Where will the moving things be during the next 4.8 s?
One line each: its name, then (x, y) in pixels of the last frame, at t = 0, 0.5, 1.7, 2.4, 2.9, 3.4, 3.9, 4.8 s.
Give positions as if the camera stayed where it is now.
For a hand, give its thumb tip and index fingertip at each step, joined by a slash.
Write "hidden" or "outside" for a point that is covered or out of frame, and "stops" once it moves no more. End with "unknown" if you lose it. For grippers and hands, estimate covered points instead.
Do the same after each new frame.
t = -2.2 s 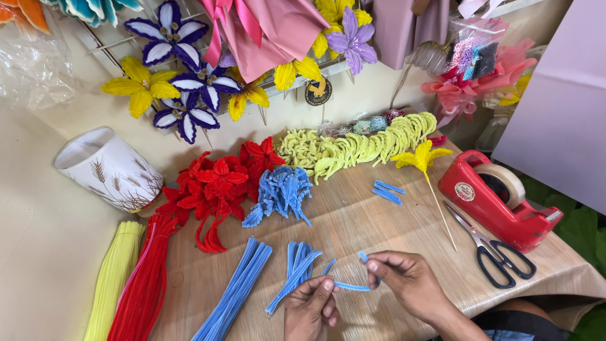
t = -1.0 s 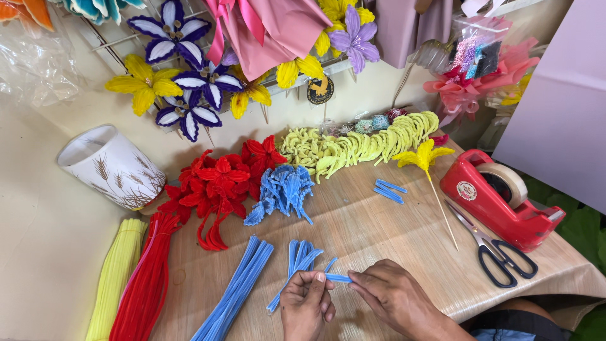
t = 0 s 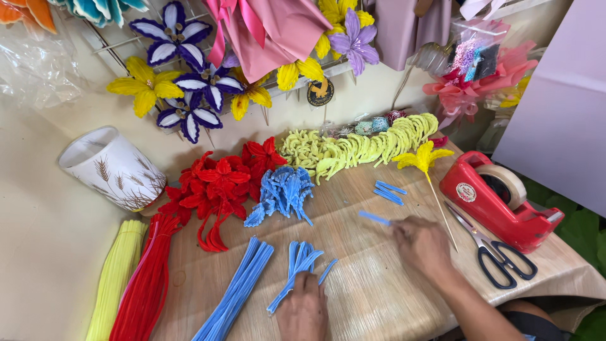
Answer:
short blue pipe cleaner: (375, 218) (389, 197) (389, 197) (389, 197) (389, 197) (389, 197) (389, 197) hidden
short blue pipe cleaner: (325, 275) (328, 273) (364, 265) (345, 281) (341, 275) (337, 273) (336, 270) (388, 200)
left hand: (321, 285)/(315, 279) (324, 286)/(323, 284) (346, 287)/(347, 287) (340, 279)/(343, 272) (321, 268)/(323, 270) (314, 270)/(317, 269) (314, 268)/(318, 263) (300, 281)/(298, 281)
right hand: (395, 231)/(389, 225) (375, 234)/(367, 232) (373, 244)/(374, 234) (346, 279)/(343, 280) (346, 285)/(345, 264) (352, 283)/(349, 270) (357, 276)/(353, 272) (353, 248)/(347, 243)

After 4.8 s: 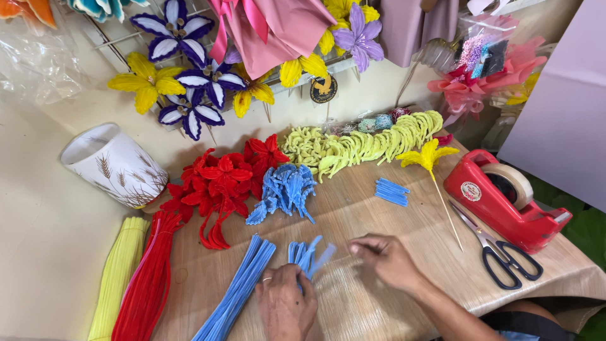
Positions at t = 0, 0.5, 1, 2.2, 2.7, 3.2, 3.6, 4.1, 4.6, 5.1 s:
short blue pipe cleaner: (318, 263) (329, 277) (348, 272) (353, 286) (345, 279) (344, 274) (339, 271) (381, 209) (390, 201) (390, 201)
short blue pipe cleaner: hidden (336, 311) (336, 311) (336, 311) (336, 311) (336, 311) (336, 311) (336, 311) (331, 296) (344, 283)
left hand: (302, 278)/(299, 279) (323, 287)/(324, 286) (339, 284)/(339, 292) (337, 275)/(337, 273) (324, 269)/(325, 270) (319, 268)/(320, 270) (316, 268)/(317, 269) (327, 301)/(324, 298) (319, 298)/(318, 292) (337, 290)/(342, 272)
right hand: (355, 246)/(349, 241) (342, 251)/(339, 248) (354, 244)/(368, 256) (350, 275)/(354, 282) (347, 293)/(345, 263) (351, 283)/(348, 268) (356, 277)/(351, 268) (393, 219)/(394, 215) (369, 236)/(362, 228) (347, 268)/(350, 275)

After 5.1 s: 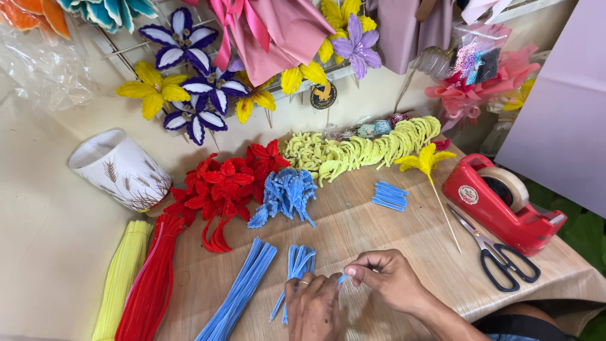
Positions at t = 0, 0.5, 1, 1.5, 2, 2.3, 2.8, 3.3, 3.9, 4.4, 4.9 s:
short blue pipe cleaner: (341, 279) (360, 258) (351, 280) (343, 278) (337, 272) (335, 272) (382, 207) stops
short blue pipe cleaner: hidden hidden hidden hidden hidden hidden hidden hidden (343, 277) (362, 268) (340, 279)
left hand: (336, 291)/(341, 274) (344, 287)/(355, 281) (336, 279)/(340, 274) (320, 270)/(322, 271) (315, 270)/(318, 269) (315, 270)/(317, 268) (297, 288)/(289, 287) (292, 282)/(292, 280) (335, 289)/(336, 297) (336, 287)/(338, 289) (335, 282)/(337, 276)
right hand: (346, 269)/(348, 277) (367, 247)/(362, 250) (352, 275)/(351, 277) (343, 296)/(341, 265) (349, 282)/(347, 268) (353, 280)/(352, 274) (394, 217)/(398, 218) (356, 250)/(350, 247) (348, 259)/(353, 261) (369, 240)/(367, 231) (345, 282)/(344, 288)

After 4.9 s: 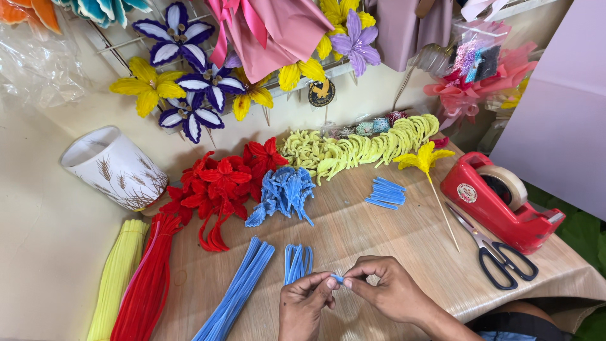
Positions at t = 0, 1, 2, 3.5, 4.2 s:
short blue pipe cleaner: (338, 278) (335, 275) (381, 205) stops
short blue pipe cleaner: hidden hidden hidden (333, 283) (351, 278)
left hand: (333, 280)/(334, 275) (312, 272)/(310, 275) (301, 284)/(286, 285) (319, 298)/(319, 306) (339, 293)/(342, 297)
right hand: (344, 280)/(342, 287) (350, 285)/(346, 269) (392, 213)/(398, 210) (339, 269)/(332, 276) (359, 245)/(352, 261)

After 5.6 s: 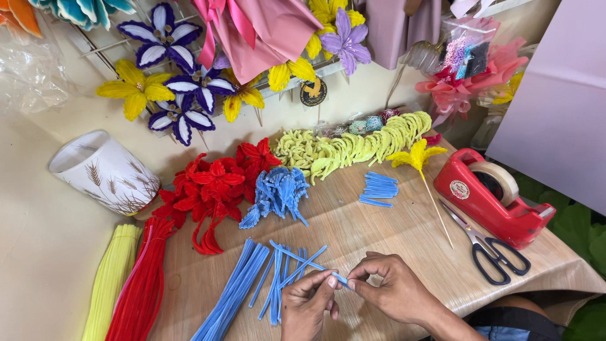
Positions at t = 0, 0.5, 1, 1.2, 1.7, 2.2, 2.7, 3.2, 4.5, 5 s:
short blue pipe cleaner: (341, 280) (336, 276) (328, 271) (329, 269) (345, 237) (379, 177) stops
short blue pipe cleaner: (304, 266) (304, 266) (304, 266) (304, 266) (304, 266) (304, 266) (322, 255) (333, 265) (364, 257) (352, 280)
left hand: (335, 278)/(338, 273) (312, 269)/(315, 276) (307, 272)/(308, 278) (307, 272)/(306, 278) (314, 266)/(315, 260) (292, 284)/(295, 277) (314, 275)/(313, 277) (327, 282)/(327, 283) (349, 280)/(351, 281) (341, 280)/(342, 273)
right hand: (348, 280)/(347, 285) (344, 288)/(339, 263) (346, 280)/(342, 269) (347, 279)/(344, 270) (367, 247)/(367, 245) (392, 185)/(393, 173) (333, 243)/(333, 255) (341, 241)/(342, 249) (374, 241)/(373, 239) (354, 277)/(355, 283)

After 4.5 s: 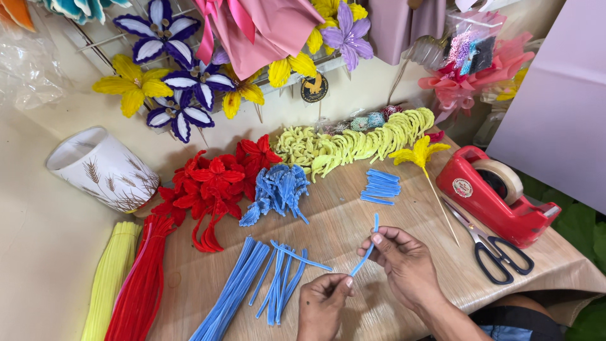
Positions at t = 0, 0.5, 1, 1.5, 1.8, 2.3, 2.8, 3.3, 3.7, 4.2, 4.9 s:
short blue pipe cleaner: (365, 257) (353, 280) (344, 274) (339, 271) (336, 272) (371, 185) (383, 181) stops
short blue pipe cleaner: (301, 259) (301, 259) (301, 259) (301, 259) (301, 259) (301, 259) (318, 251) (345, 258) (363, 265) (341, 277) (342, 278)
left hand: (350, 279)/(352, 280) (341, 279)/(343, 272) (324, 268)/(324, 271) (322, 271)/(323, 274) (321, 270)/(320, 275) (308, 275)/(314, 259) (318, 257)/(318, 253) (335, 268)/(340, 264) (329, 271)/(331, 270) (335, 273)/(334, 270) (320, 267)/(319, 271)
right hand: (375, 240)/(374, 237) (354, 276)/(355, 282) (347, 287)/(343, 264) (351, 278)/(347, 267) (351, 279)/(348, 275) (386, 196)/(382, 191) (355, 228)/(347, 219) (344, 254)/(342, 257) (368, 238)/(368, 235) (341, 276)/(342, 280) (345, 291)/(336, 264)

